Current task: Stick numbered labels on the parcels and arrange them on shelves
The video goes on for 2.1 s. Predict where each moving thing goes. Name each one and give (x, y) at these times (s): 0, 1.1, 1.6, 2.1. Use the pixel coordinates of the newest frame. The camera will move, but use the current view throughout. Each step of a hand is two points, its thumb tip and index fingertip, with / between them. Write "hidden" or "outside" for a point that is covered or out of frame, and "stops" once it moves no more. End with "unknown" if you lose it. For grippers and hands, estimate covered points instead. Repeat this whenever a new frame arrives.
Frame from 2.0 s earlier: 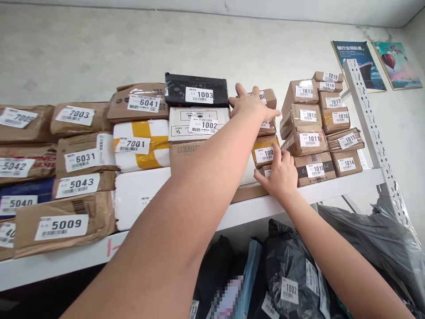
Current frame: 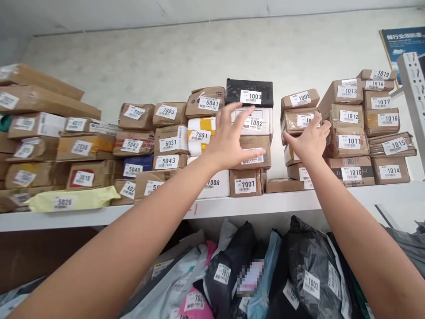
brown cardboard box labeled 1001: (254, 152) (240, 155) (243, 155) (240, 160)
small brown box labeled 1007: (300, 121) (288, 122) stops
white box labeled 1002: (254, 121) (242, 120) (242, 119) (250, 124)
left hand: (264, 149)/(257, 107) (234, 173)/(241, 139) (241, 172)/(243, 139) (245, 164)/(246, 137)
right hand: (284, 135)/(313, 114) (244, 121)/(270, 107) (251, 121)/(273, 105) (228, 119)/(267, 94)

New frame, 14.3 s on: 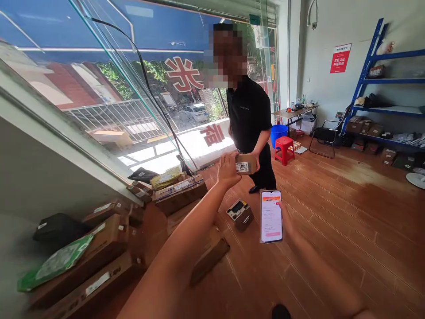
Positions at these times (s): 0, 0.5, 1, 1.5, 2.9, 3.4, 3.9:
brown cardboard box labeled 1001: (246, 164) (248, 152) (211, 151) (211, 151) hidden hidden hidden
smartphone: (271, 216) (267, 209) (239, 230) outside hidden hidden hidden
left hand: (239, 172)/(239, 154) (244, 163)/(240, 147) (224, 214)/(233, 220) outside unknown
right hand: (277, 199)/(268, 204) (272, 193)/(265, 199) (240, 215)/(236, 219) outside unknown

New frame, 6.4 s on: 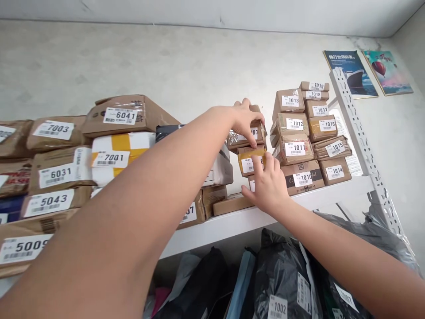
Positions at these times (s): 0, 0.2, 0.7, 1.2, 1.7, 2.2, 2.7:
small brown box labeled 1008: (254, 113) (257, 111) (233, 80) (199, 85) (193, 91) (195, 89) (183, 86)
small brown box labeled 1007: (247, 136) (248, 135) (235, 107) (199, 112) (200, 122) (204, 118) (179, 116)
left hand: (257, 142)/(260, 124) (256, 143)/(262, 125) (240, 118)/(242, 89) (220, 121)/(212, 98) (214, 116)/(204, 103) (210, 102)/(193, 84) (197, 92)/(183, 82)
right hand: (246, 184)/(251, 158) (247, 179)/(252, 157) (249, 180)/(254, 159) (249, 180)/(254, 161) (250, 179)/(255, 161) (226, 167)/(237, 145) (184, 133)/(201, 118)

